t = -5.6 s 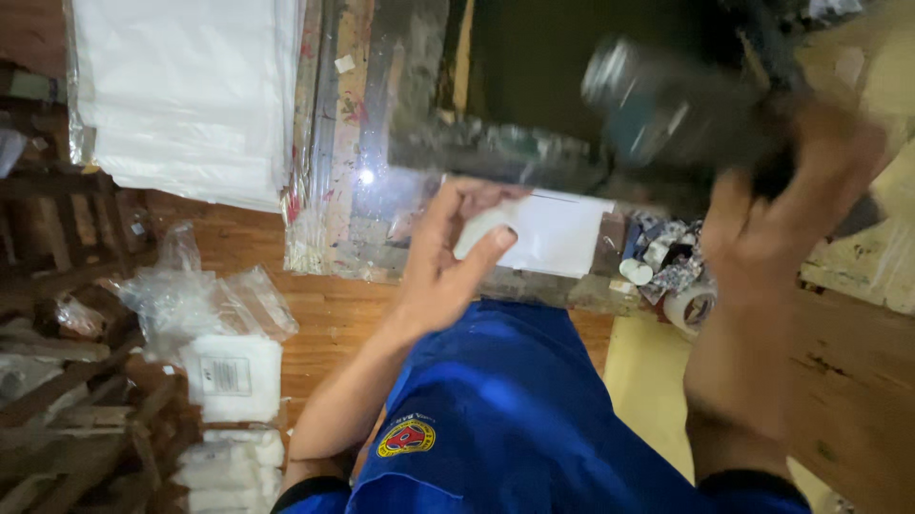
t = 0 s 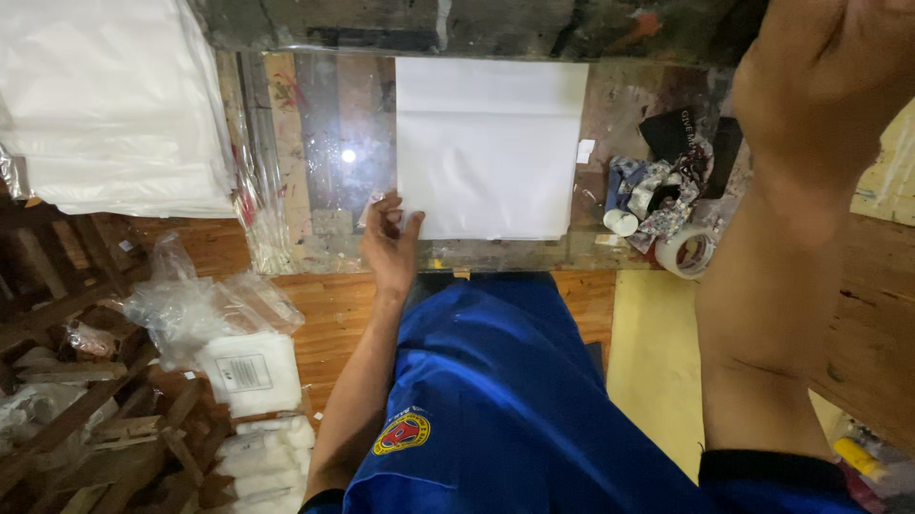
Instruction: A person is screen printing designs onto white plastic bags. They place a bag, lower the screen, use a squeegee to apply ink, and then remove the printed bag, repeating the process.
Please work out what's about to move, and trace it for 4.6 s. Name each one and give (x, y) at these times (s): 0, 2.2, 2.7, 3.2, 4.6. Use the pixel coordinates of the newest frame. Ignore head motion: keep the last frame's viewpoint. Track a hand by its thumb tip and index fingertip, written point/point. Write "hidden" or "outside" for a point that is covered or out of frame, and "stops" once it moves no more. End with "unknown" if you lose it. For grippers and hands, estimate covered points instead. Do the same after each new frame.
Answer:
screen printing frame: hidden hidden hidden outside (491, 56)
ink-stained squeegee: hidden hidden hidden (843, 9) (497, 79)
white plastic bag: (486, 148) (494, 160) (489, 160) (491, 177) hidden
left hand: (418, 214)/(398, 199) (417, 112)/(405, 112) (498, 184)/(477, 124) (492, 182)/(455, 136) (431, 244)/(417, 245)

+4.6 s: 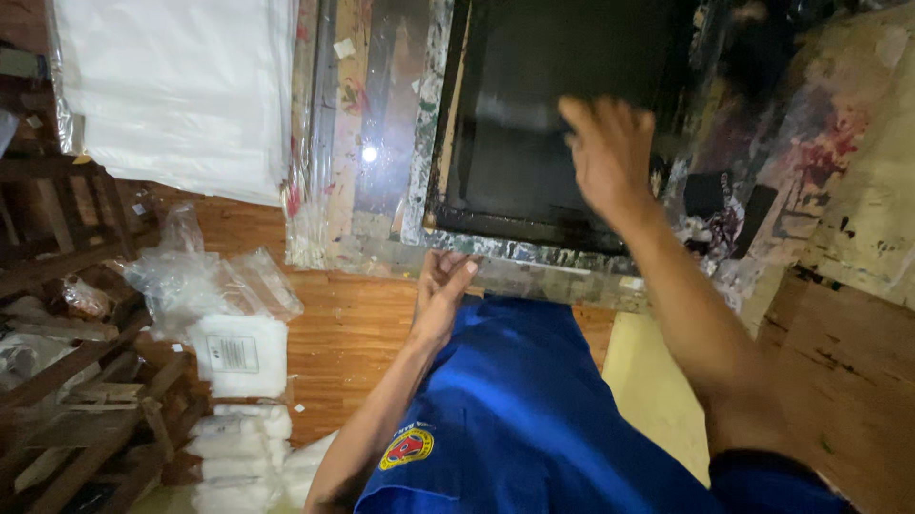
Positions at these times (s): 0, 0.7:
ink-stained squeegee: (565, 121) (552, 204)
left hand: (471, 265)/(456, 263) (465, 239)/(455, 246)
right hand: (579, 139)/(566, 109) (537, 212)/(530, 186)

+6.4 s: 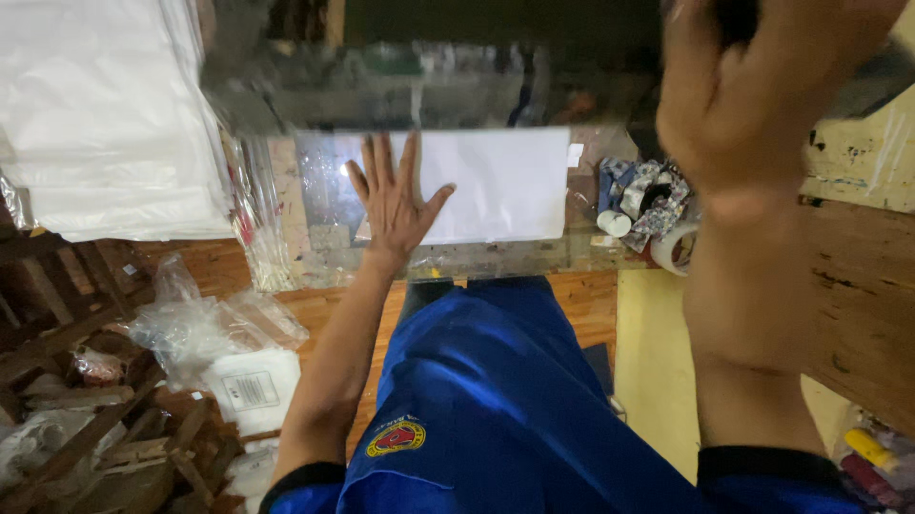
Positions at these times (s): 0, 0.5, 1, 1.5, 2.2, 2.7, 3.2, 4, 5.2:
screen printing frame: (493, 29) (492, 63) (482, 71) stops
ink-stained squeegee: (779, 43) (525, 201) (481, 214) (473, 220) (494, 207) outside hidden hidden hidden
small black ink rag: hidden hidden hidden outside outside hidden hidden (704, 44) (556, 156)
left hand: (452, 188)/(411, 143) (444, 292)/(427, 252) (428, 218)/(443, 221) (428, 233)/(429, 231) (403, 225)/(423, 233) (404, 246)/(435, 247) (410, 248)/(439, 240) (415, 244)/(432, 247) (422, 240)/(430, 246)
right hand: (685, 25)/outside (528, 215)/(506, 199) (482, 230)/(460, 218) (689, 101)/(696, 76) (523, 222)/(505, 208) outside unknown

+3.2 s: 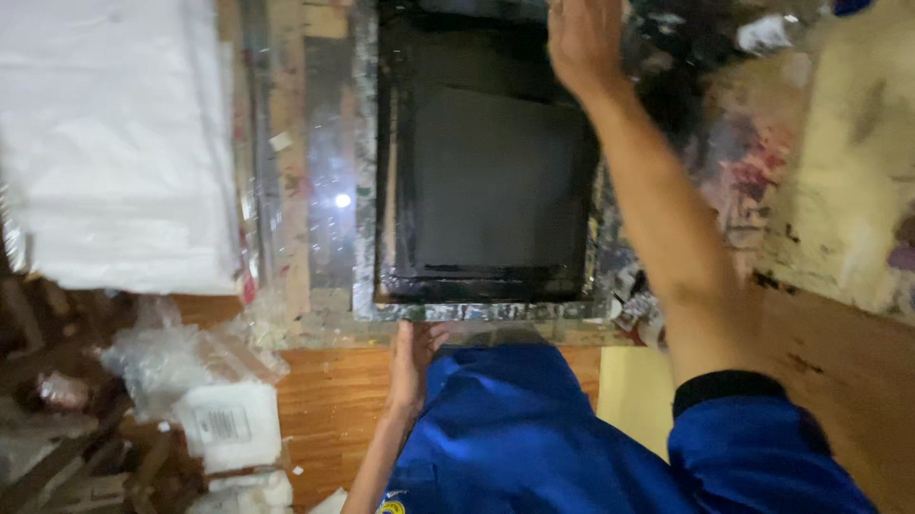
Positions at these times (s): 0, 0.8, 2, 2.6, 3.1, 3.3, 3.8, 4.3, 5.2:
small black ink rag: hidden (690, 166) (551, 246) (564, 226) (563, 175) (552, 127) (546, 183) (571, 234) (699, 106)
left hand: (406, 324)/(434, 314) (410, 320)/(427, 321) (419, 319)/(425, 320) stops

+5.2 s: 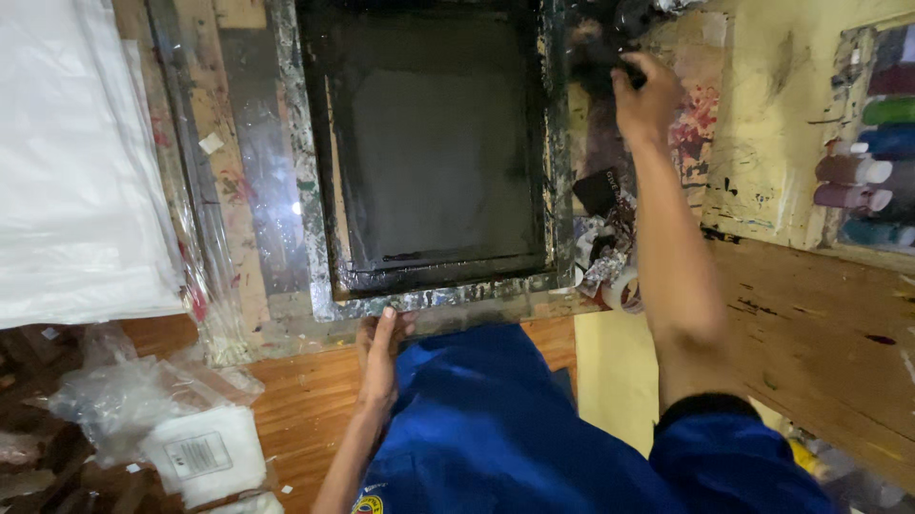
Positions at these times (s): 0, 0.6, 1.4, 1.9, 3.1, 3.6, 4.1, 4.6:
screen printing frame: (432, 143) (432, 143) (432, 143) (432, 143) (432, 143) (437, 173) (491, 121) (445, 153)
ink-stained squeegee: hidden hidden (406, 1) outside (445, 260) (466, 290) (646, 287) (508, 271)
small black ink rag: (629, 71) (602, 70) (602, 70) hidden hidden hidden hidden hidden
left hand: (389, 311)/(396, 313) (393, 306)/(395, 309) (381, 305)/(387, 311) (375, 306)/(395, 312) (378, 309)/(391, 311) (362, 342)/(396, 327) (336, 361)/(341, 308) (374, 326)/(373, 317)
right hand: (617, 71)/(618, 58) (612, 216)/(609, 198) (602, 204)/(630, 193) outside (455, 273)/(444, 243) (488, 305)/(497, 251) (614, 178)/(650, 164) (512, 257)/(519, 230)

